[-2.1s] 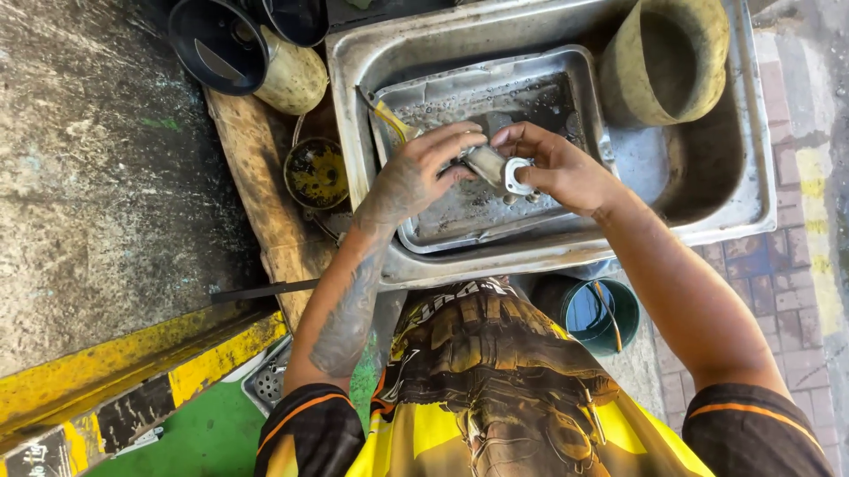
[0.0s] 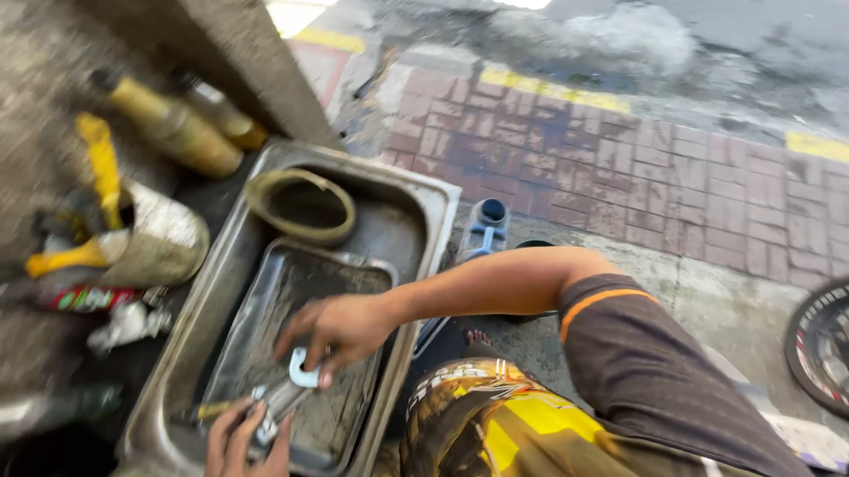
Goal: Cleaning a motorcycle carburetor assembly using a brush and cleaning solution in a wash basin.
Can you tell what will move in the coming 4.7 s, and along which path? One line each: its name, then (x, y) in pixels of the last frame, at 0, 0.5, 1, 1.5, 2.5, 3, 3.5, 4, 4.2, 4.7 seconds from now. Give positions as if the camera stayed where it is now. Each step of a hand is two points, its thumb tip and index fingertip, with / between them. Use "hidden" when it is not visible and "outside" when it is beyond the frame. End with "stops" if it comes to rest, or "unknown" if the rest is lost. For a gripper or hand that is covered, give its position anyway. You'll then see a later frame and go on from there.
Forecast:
silver flanged intake pipe: (285, 395) (305, 395) (290, 359) (295, 357) (295, 355) (289, 391) (286, 405) (288, 394) (290, 395) (267, 412)
left hand: (289, 416)/(265, 407) (301, 409)/(284, 386) (290, 395)/(266, 367) (319, 373)/(287, 346) (313, 378)/(289, 351) (297, 384)/(271, 369) (294, 401)/(280, 387) (288, 379)/(271, 377) (297, 380)/(280, 380) (297, 412)/(267, 411)
right hand: (323, 386)/(310, 380) (356, 406)/(333, 374) (311, 374)/(308, 349) (311, 370)/(310, 370) (321, 356)/(311, 357) (320, 408)/(287, 365) (328, 409)/(311, 394) (311, 388)/(308, 382) (312, 395)/(310, 385) (294, 427)/(281, 430)

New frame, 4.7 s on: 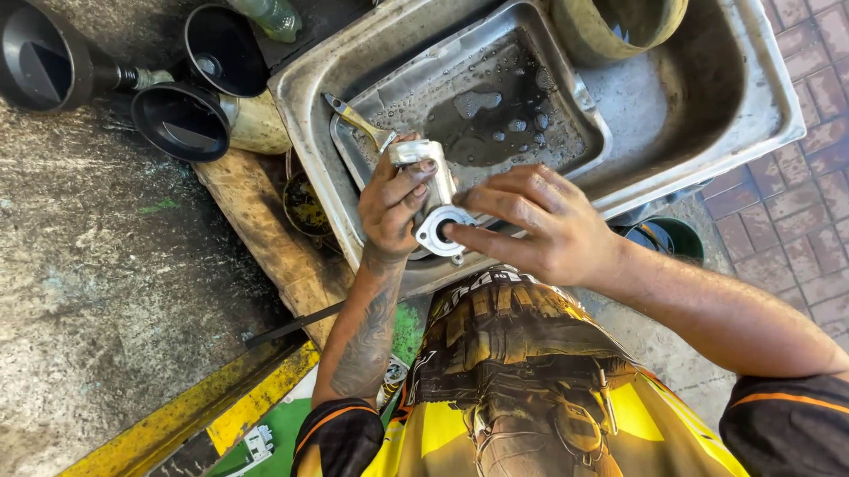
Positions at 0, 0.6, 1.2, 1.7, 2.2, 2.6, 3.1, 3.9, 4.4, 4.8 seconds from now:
silver flanged intake pipe: (438, 196) (453, 165) (461, 126) (463, 112) (467, 128) (478, 114) (470, 70) (445, 105) (448, 87) (451, 79)
clear plastic bottle with red cap: (269, 17) (269, 17) (269, 17) (269, 17) (269, 17) outside (363, 84) (392, 145) (397, 135) (403, 128)
left hand: (449, 215)/(430, 190) (439, 157)/(452, 161) (442, 138)/(456, 135) (449, 129)/(448, 130) (408, 115)/(411, 114) (300, 8)/outside (371, 138)/(331, 66) (358, 166)/(364, 138) (363, 149)/(368, 122) (371, 145)/(376, 122)
right hand: (463, 240)/(449, 231) (468, 209)/(472, 185) (479, 147)/(464, 146) (482, 133)/(487, 119) (472, 135)/(460, 92) (470, 131)/(468, 81) (465, 105)/(474, 50) (450, 138)/(430, 89) (468, 101)/(430, 70) (464, 83)/(435, 65)

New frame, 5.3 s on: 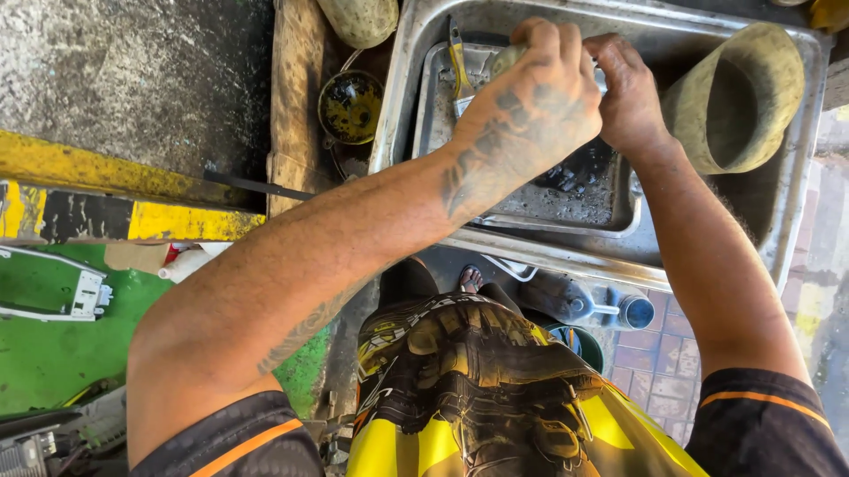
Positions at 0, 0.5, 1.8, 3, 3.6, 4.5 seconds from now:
silver flanged intake pipe: (600, 81) hidden (574, 69) (572, 91) (576, 102) (544, 137)
clear plastic bottle with red cap: (508, 64) (513, 71) (475, 90) (526, 86) (531, 85) (494, 137)
left hand: (550, 71)/(533, 64) (544, 87)/(539, 73) (517, 87)/(514, 84) (494, 90)/(505, 68) (505, 99)/(503, 65) (462, 147)/(479, 117)
right hand: (568, 75)/(573, 55) (565, 84)/(583, 70) (556, 97)/(590, 27) (571, 90)/(560, 61) (584, 105)/(562, 79) (531, 164)/(536, 126)

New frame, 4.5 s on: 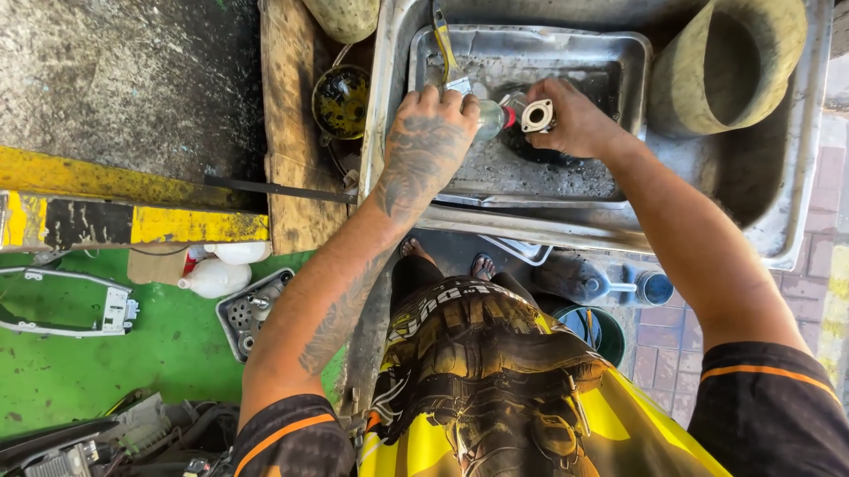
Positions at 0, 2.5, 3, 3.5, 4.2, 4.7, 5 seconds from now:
silver flanged intake pipe: (537, 115) hidden hidden (531, 57) (533, 53) (548, 54) (543, 61)
clear plastic bottle with red cap: (484, 119) hidden hidden (511, 85) (473, 48) (485, 64) (498, 72)

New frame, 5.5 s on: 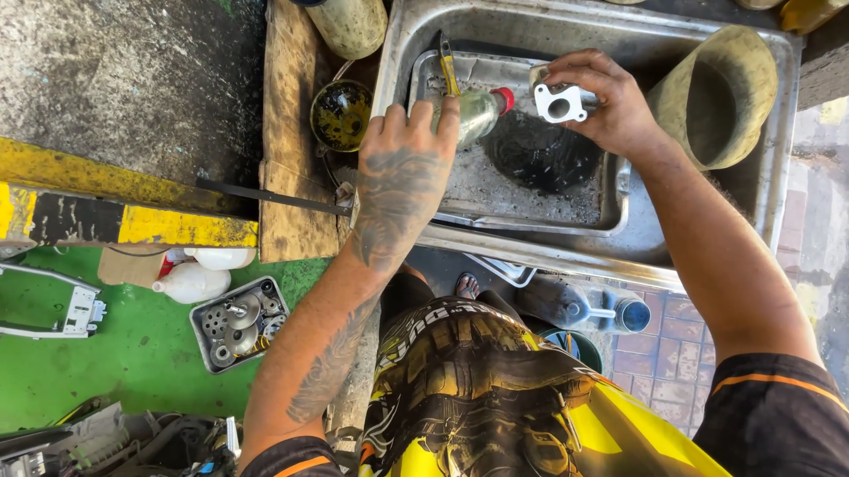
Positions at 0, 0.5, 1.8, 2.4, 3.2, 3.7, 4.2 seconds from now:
silver flanged intake pipe: (564, 102) (569, 85) hidden (31, 447) (194, 343) (139, 380) (66, 428)
clear plastic bottle with red cap: (470, 115) (489, 125) (201, 410) outside (308, 432) (303, 398) (184, 453)
left hand: (448, 128)/(448, 96) (463, 141)/(466, 108) (236, 415)/(212, 416) outside (302, 430)/(316, 435) (300, 394)/(305, 399) (195, 444)/(169, 457)
right hand: (545, 119)/(545, 80) (573, 96)/(587, 51) (485, 109)/(483, 114) (209, 338)/(199, 300) (241, 322)/(241, 308) (222, 338)/(218, 329) (252, 325)/(250, 316)

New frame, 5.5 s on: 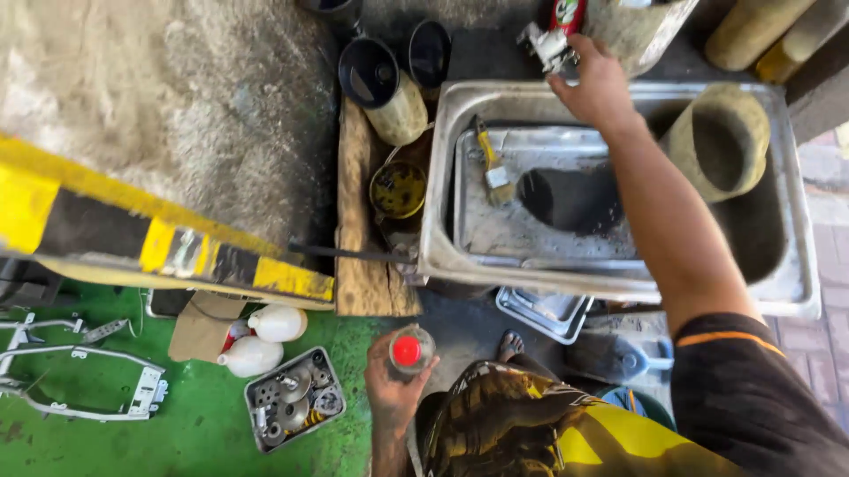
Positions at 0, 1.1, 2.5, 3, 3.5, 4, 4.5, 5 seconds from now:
clear plastic bottle with red cap: (409, 352) (541, 164) (593, 129) (592, 145) (596, 143) (591, 151) stops
metal carburetor body: (548, 48) (597, 155) (604, 151) (609, 162) (603, 156) stops
left hand: (436, 363)/(400, 335) (506, 190)/(523, 154) (572, 132)/(578, 118) (560, 145)/(577, 133) (566, 142)/(577, 134) (562, 149)/(561, 152) (568, 144)/(569, 144) (567, 153)/(572, 147)
right hand: (551, 75)/(573, 41) (623, 151)/(608, 156) (586, 146)/(605, 127) (628, 122)/(600, 138) (614, 119)/(595, 119) (614, 118)/(594, 128) (612, 123)/(597, 134) (611, 122)/(603, 141)

